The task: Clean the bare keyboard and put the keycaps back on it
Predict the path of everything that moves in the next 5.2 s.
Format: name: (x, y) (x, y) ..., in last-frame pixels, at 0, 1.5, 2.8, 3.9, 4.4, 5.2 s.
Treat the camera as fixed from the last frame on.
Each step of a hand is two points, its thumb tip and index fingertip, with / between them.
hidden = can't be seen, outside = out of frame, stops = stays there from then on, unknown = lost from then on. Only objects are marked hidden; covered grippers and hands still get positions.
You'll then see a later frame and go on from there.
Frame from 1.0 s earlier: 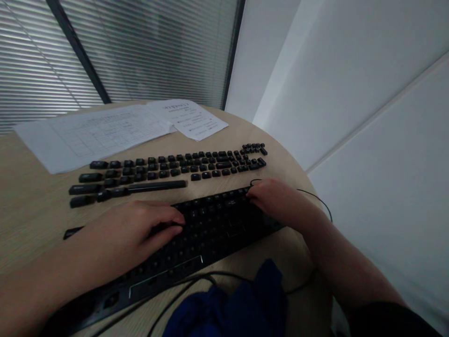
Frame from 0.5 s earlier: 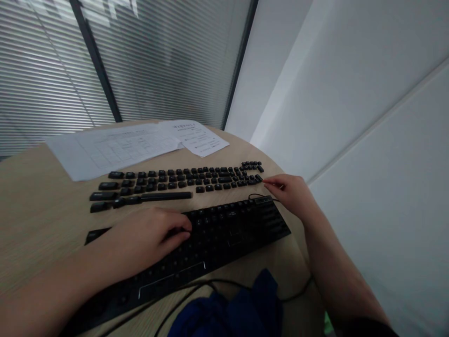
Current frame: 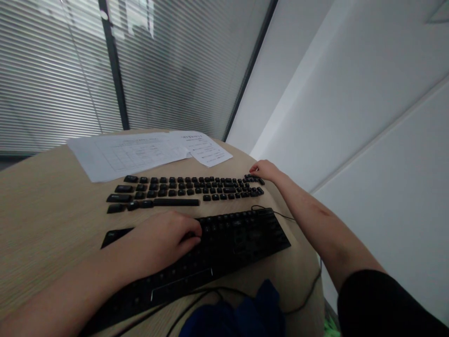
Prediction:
small black keycap: (247, 176) (255, 212) (256, 217) (256, 218) (257, 213) (257, 213)
left hand: (195, 239)/(196, 245) (195, 240)/(199, 244) (198, 244)/(199, 247) (197, 243)/(200, 245) (196, 245)/(199, 246) (193, 248)/(194, 253)
right hand: (252, 174)/(250, 173) (261, 220)/(254, 218) (261, 219)/(255, 218) (261, 222)/(255, 224) (268, 188)/(263, 188) (248, 176)/(250, 174)

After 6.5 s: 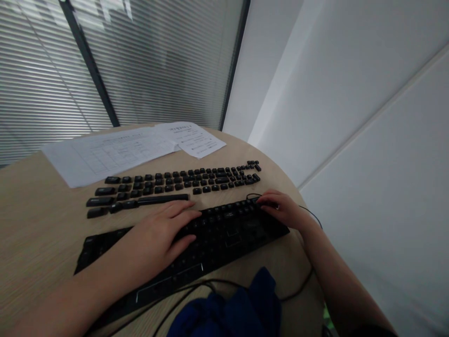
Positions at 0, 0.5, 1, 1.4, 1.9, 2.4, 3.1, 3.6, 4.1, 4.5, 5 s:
small black keycap: (249, 162) (249, 162) (249, 162) (249, 162) (249, 162) (249, 162) (266, 191) (262, 202) (262, 205) (261, 203) (261, 199)
left hand: (193, 233)/(199, 217) (201, 237)/(204, 212) (202, 238)/(205, 210) (202, 237)/(205, 210) (201, 235)/(206, 211) (200, 239)/(207, 213) (202, 235)/(206, 211) (191, 233)/(193, 208) stops
right hand: (263, 207)/(257, 205) (262, 208)/(256, 206) (261, 208)/(255, 207) (260, 209)/(253, 207) (261, 172)/(257, 171) (251, 163)/(250, 160) (266, 195)/(262, 189) (265, 205)/(260, 200) (264, 207)/(259, 204) (263, 207)/(259, 204) (269, 196)/(264, 194)

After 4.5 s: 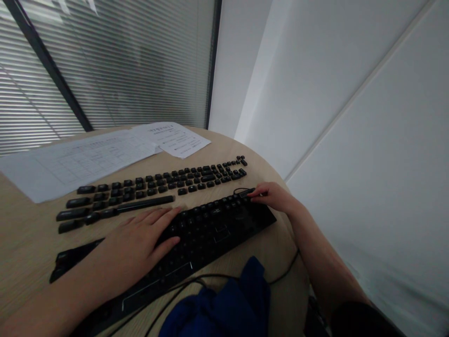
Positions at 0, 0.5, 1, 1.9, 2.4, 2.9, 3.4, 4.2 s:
small black keycap: (239, 157) (239, 157) (239, 157) (238, 149) (259, 193) (256, 195) stops
right hand: (251, 201)/(247, 199) (255, 190)/(251, 188) (251, 162)/(248, 161) (239, 154)/(237, 152) (261, 197)/(257, 196) (259, 199)/(254, 198) stops

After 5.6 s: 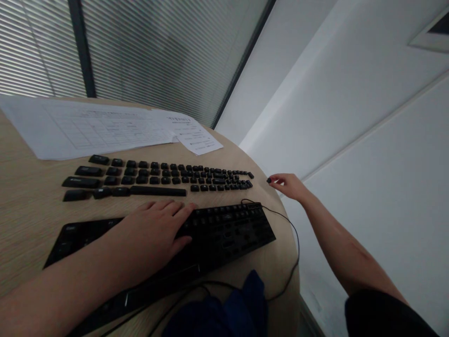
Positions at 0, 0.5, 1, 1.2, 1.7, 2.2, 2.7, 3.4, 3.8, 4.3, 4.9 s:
small black keycap: (269, 180) (264, 208) (262, 207) (261, 207) (261, 208) hidden hidden hidden hidden hidden hidden
wide black Tab keycap: (99, 159) (99, 159) (99, 159) (99, 159) (99, 159) (99, 159) (88, 170) (89, 166) (81, 182) (52, 280) (57, 280)
left hand: (186, 234)/(194, 209) (188, 231)/(194, 207) (188, 232)/(194, 206) (188, 231)/(194, 206) (190, 234)/(194, 209) (96, 158)/(99, 156) (83, 166)/(95, 165) (82, 168)/(92, 166) (68, 189)/(78, 185) (42, 291)/(61, 288) (41, 297)/(66, 291)
right hand: (270, 184)/(267, 181) (267, 211)/(261, 209) (266, 213)/(261, 210) (265, 212)/(261, 211) (265, 205)/(260, 194) (223, 218)/(209, 204) (233, 223)/(223, 217) (238, 217)/(229, 210) (235, 220)/(226, 214) (234, 224)/(225, 222) (234, 225)/(225, 224)

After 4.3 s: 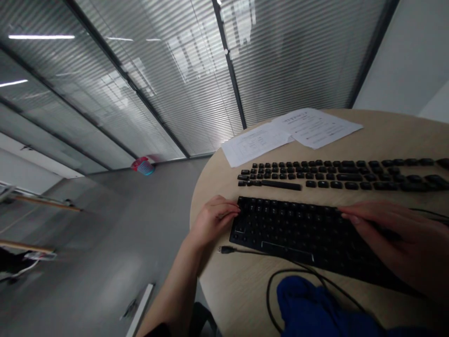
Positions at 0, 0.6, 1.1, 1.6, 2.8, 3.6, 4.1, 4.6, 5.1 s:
left hand: (237, 212)/(241, 214) (237, 214)/(242, 216) (237, 215)/(243, 214) (238, 216)/(243, 216) (239, 215)/(244, 218) (236, 215)/(245, 219) (243, 172)/(245, 176) (248, 196)/(246, 202) (248, 202)/(247, 205)
right hand: (358, 221)/(344, 215) (357, 222)/(343, 217) (356, 221)/(343, 218) (355, 225)/(340, 219) (352, 224)/(338, 218) (319, 231)/(306, 211) (326, 220)/(312, 206) (258, 162)/(257, 164) (255, 163)/(253, 165)

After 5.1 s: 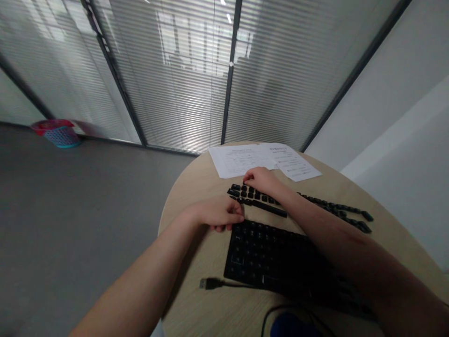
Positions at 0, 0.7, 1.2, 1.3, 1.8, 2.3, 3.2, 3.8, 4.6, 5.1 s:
black letter keycap: (245, 183) (251, 243) (250, 244) (250, 243) (248, 243) stops
black letter keycap: (254, 185) (254, 185) (254, 185) (254, 185) (254, 185) (254, 185) (252, 184) (264, 242) (259, 245) (258, 246)
right hand: (246, 181)/(243, 181) (255, 245)/(251, 248) (253, 247)/(249, 248) (253, 247)/(250, 250) (256, 253)/(248, 249) (276, 225)/(268, 225) (253, 183)/(251, 183) (267, 242)/(264, 242) (262, 249)/(258, 248) (262, 248)/(258, 251)

